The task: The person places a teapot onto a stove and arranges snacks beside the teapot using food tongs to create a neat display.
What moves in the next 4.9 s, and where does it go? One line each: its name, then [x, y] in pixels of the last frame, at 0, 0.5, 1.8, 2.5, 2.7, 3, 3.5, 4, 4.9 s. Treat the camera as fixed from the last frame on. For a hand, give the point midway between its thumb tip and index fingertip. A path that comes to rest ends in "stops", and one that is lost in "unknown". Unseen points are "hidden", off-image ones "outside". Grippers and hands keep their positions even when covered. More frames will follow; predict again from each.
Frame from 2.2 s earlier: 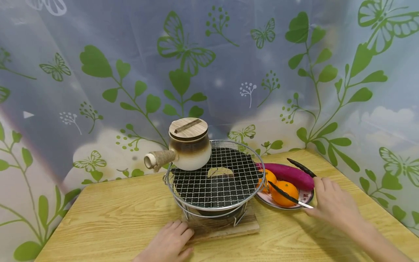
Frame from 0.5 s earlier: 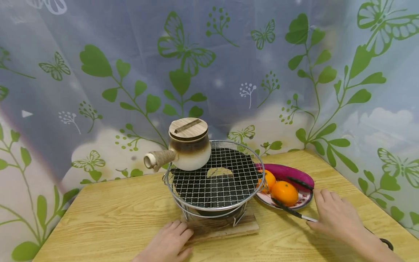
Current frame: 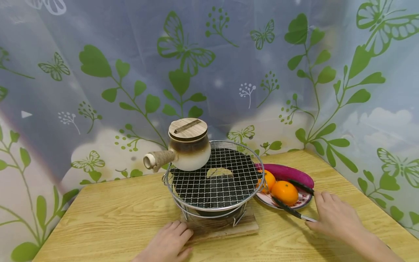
black-tipped metal tongs: [309, 218] [309, 219] [318, 213] [324, 205] [324, 201] [322, 197] [323, 190] [322, 187] [303, 190]
orange: [284, 193] [284, 192] [288, 186] [292, 176] [293, 172] [290, 167] [289, 158] [285, 154] [261, 156]
right hand: [306, 206] [306, 206] [310, 197] [317, 189] [318, 186] [314, 181] [315, 173] [314, 170] [294, 168]

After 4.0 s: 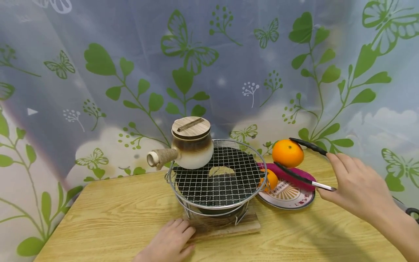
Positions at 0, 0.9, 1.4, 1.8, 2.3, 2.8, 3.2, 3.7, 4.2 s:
black-tipped metal tongs: [325, 187] [306, 189] [289, 189] [277, 190] [265, 193] [249, 198] [240, 200] [236, 201] [233, 201]
orange: [288, 154] [263, 155] [246, 157] [233, 159] [219, 166] [204, 172] [197, 176] [193, 178] [191, 179]
right hand: [317, 170] [297, 168] [280, 169] [266, 169] [257, 174] [242, 178] [234, 180] [230, 182] [227, 182]

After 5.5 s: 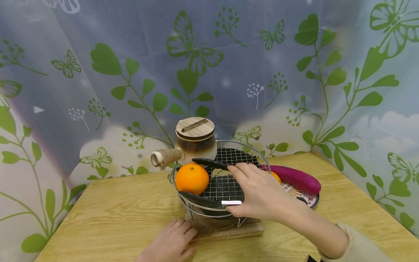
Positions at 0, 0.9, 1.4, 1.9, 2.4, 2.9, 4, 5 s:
black-tipped metal tongs: [232, 203] [240, 207] [252, 207] [276, 201] [297, 191] [309, 188] [316, 187] [312, 194]
right hand: [228, 183] [235, 185] [247, 185] [270, 180] [289, 173] [302, 172] [311, 174] [307, 184]

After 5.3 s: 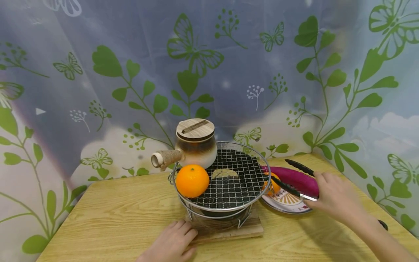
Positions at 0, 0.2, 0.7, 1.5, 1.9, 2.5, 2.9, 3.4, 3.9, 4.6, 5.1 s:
black-tipped metal tongs: [309, 197] [306, 200] [299, 205] [297, 207] [297, 206] [297, 205] [302, 203] [309, 199] [312, 196] stops
orange: [273, 184] [273, 184] [273, 184] [273, 184] [273, 184] [273, 182] [275, 179] [279, 173] [282, 169] stops
right hand: [305, 187] [302, 190] [296, 193] [293, 193] [292, 193] [292, 192] [296, 190] [302, 185] [307, 184] stops

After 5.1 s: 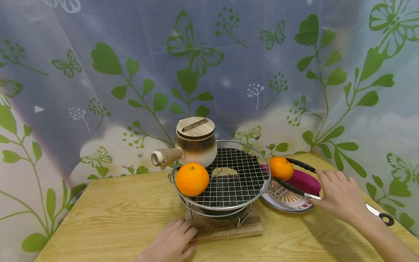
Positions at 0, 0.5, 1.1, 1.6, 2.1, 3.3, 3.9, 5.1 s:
black-tipped metal tongs: [313, 196] [314, 196] [320, 190] [327, 185] [328, 181] [302, 190] [293, 204] [286, 205]
orange: [281, 169] [282, 168] [285, 162] [289, 155] [288, 150] [252, 160] [237, 175] [229, 183]
right hand: [307, 184] [309, 184] [314, 177] [320, 172] [321, 167] [293, 173] [281, 181] [272, 184]

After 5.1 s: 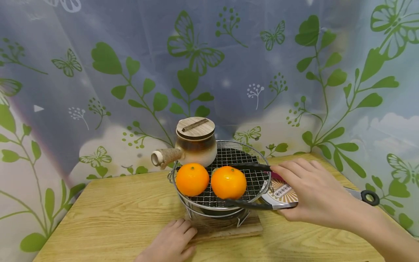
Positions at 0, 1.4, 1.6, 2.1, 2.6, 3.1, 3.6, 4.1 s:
black-tipped metal tongs: [285, 205] [294, 206] [299, 206] [314, 198] [323, 194] [318, 197] [318, 199] [323, 196]
right hand: [271, 184] [286, 185] [291, 184] [305, 179] [314, 178] [313, 185] [314, 189] [318, 187]

